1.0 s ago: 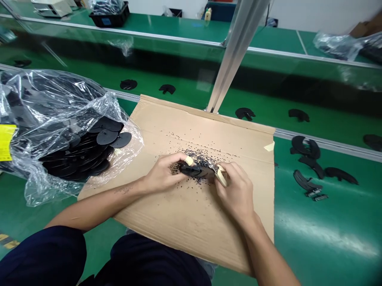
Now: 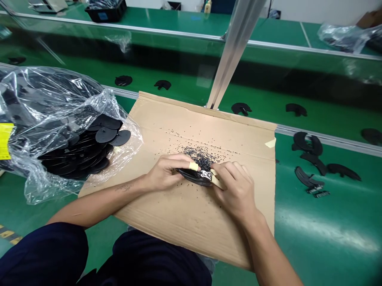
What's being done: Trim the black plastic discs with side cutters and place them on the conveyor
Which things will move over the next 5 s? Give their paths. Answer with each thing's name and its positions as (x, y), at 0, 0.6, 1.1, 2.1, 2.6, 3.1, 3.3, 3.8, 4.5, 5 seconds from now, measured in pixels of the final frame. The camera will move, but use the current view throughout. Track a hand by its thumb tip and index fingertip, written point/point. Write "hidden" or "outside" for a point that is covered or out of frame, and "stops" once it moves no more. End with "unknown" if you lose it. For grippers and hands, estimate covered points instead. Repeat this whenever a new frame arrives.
side cutters with cream handles: (213, 178) (212, 180) (212, 181) (211, 174) (213, 178) (216, 176) (217, 176) (213, 185) (227, 175) (227, 175)
black plastic disc assembly: (195, 176) (194, 178) (194, 179) (190, 110) (181, 86) stops
notched black plastic piece: (162, 83) (162, 83) (162, 83) (162, 83) (162, 79) (162, 77) (164, 71) (200, 197) (229, 193) (227, 195)
left hand: (192, 171)/(200, 169) (193, 175)/(200, 173) (195, 179)/(200, 174) (183, 100)/(190, 108) (177, 77)/(177, 80) (160, 80)/(158, 80) (162, 79)/(164, 81) (165, 158)/(170, 160) (120, 133)/(123, 136) (119, 140)/(134, 132)
right hand: (214, 170)/(210, 167) (215, 172)/(208, 169) (217, 173)/(210, 170) (217, 171)/(211, 163) (221, 174)/(211, 163) unknown

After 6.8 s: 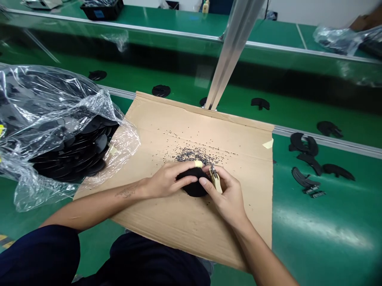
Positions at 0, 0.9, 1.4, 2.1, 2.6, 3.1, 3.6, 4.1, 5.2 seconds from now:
left hand: (195, 177)/(203, 163) (195, 176)/(196, 169) (197, 178)/(197, 171) stops
right hand: (200, 176)/(202, 171) (205, 174)/(208, 175) (203, 175)/(205, 177) stops

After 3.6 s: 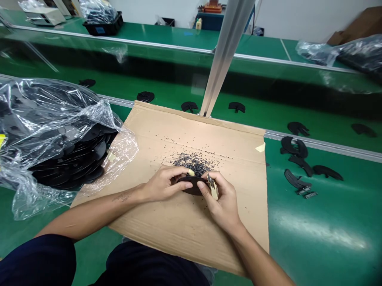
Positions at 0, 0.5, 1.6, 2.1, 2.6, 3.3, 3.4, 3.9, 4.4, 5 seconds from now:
side cutters with cream handles: (213, 188) (212, 188) (212, 188) (212, 189) (212, 189) (210, 183) (212, 182) (211, 183) (211, 183) (205, 195)
notched black plastic piece: (193, 188) (193, 188) (193, 188) (193, 188) (192, 190) (191, 183) (191, 184) (191, 184) (191, 181) (190, 180)
round black plastic disc: (189, 184) (189, 184) (189, 184) (189, 183) (189, 184) (188, 172) (188, 174) (189, 177) (188, 175) (185, 179)
left hand: (193, 183)/(194, 175) (193, 182)/(194, 175) (193, 182)/(194, 176) (192, 182)/(194, 174) (190, 180)/(194, 177) (186, 166)/(190, 162) (186, 168)/(189, 162) (187, 171)/(190, 165) (188, 171)/(193, 166) (191, 186)/(196, 173)
right hand: (199, 179)/(201, 181) (199, 180)/(201, 182) (199, 179)/(201, 182) (200, 180)/(202, 182) (199, 182)/(201, 184) (196, 179)/(198, 177) (197, 178)/(200, 179) (196, 178)/(198, 178) (197, 179)/(198, 172) (201, 186)/(194, 186)

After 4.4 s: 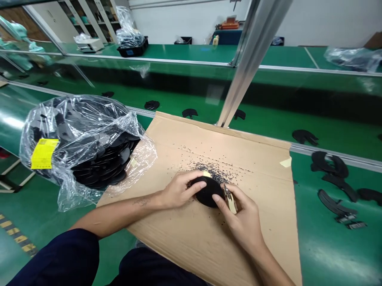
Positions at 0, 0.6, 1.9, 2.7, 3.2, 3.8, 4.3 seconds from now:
side cutters with cream handles: (230, 199) (224, 213) (227, 214) (226, 200) (222, 198) (221, 198) (224, 196)
notched black plastic piece: (208, 195) (207, 194) (199, 208) (202, 189) (202, 190) stops
round black plastic disc: (205, 188) (203, 193) (195, 206) (198, 187) (198, 188) (198, 188) (200, 191)
left hand: (206, 184)/(210, 179) (209, 200)/(215, 187) (207, 203)/(207, 201) (207, 192)/(209, 184) (208, 195)/(210, 187) (207, 195)/(209, 187) (208, 198)/(210, 190)
right hand: (215, 193)/(216, 186) (219, 202)/(212, 200) (212, 206)/(212, 205) (224, 195)/(216, 186) (224, 194)/(217, 185) (223, 192)/(217, 185) (227, 193)/(218, 187)

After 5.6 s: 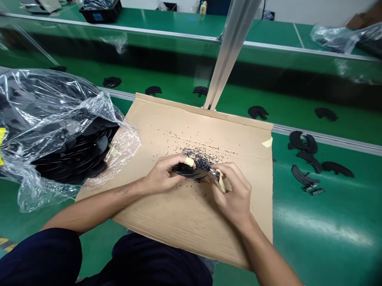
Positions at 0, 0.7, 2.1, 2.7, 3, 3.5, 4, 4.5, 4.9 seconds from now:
side cutters with cream handles: (219, 180) (214, 182) (215, 186) (212, 187) (211, 187) (211, 186) (216, 181) (216, 179) (214, 179)
round black plastic disc: (188, 170) (187, 171) (186, 175) (187, 174) (186, 172) (186, 169) (186, 164) stops
left hand: (188, 171)/(195, 166) (188, 174)/(195, 169) (190, 178)/(191, 170) (189, 173)/(197, 168) (188, 174)/(194, 168) (190, 175)/(190, 164) (191, 163)/(192, 155) (186, 156)/(195, 154) (187, 153)/(194, 155)
right hand: (214, 175)/(209, 168) (212, 177)/(205, 169) (211, 178)/(206, 173) (209, 181)/(203, 176) (210, 181)/(203, 178) (207, 180)/(202, 173) (204, 174)/(206, 173) stops

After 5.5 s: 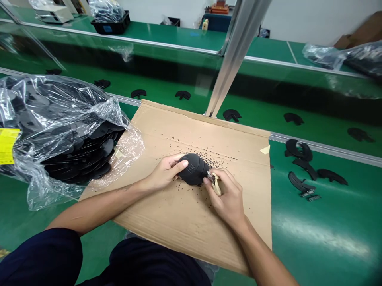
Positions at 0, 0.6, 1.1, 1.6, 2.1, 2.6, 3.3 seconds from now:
round black plastic disc: (190, 167) (190, 167) (193, 172) (192, 174) (193, 174) (193, 173) (188, 175)
left hand: (190, 160)/(193, 163) (190, 161)/(196, 162) (195, 175)/(198, 168) (195, 175)/(197, 171) (195, 176)/(198, 171) (192, 174)/(198, 170) (189, 170)/(196, 169)

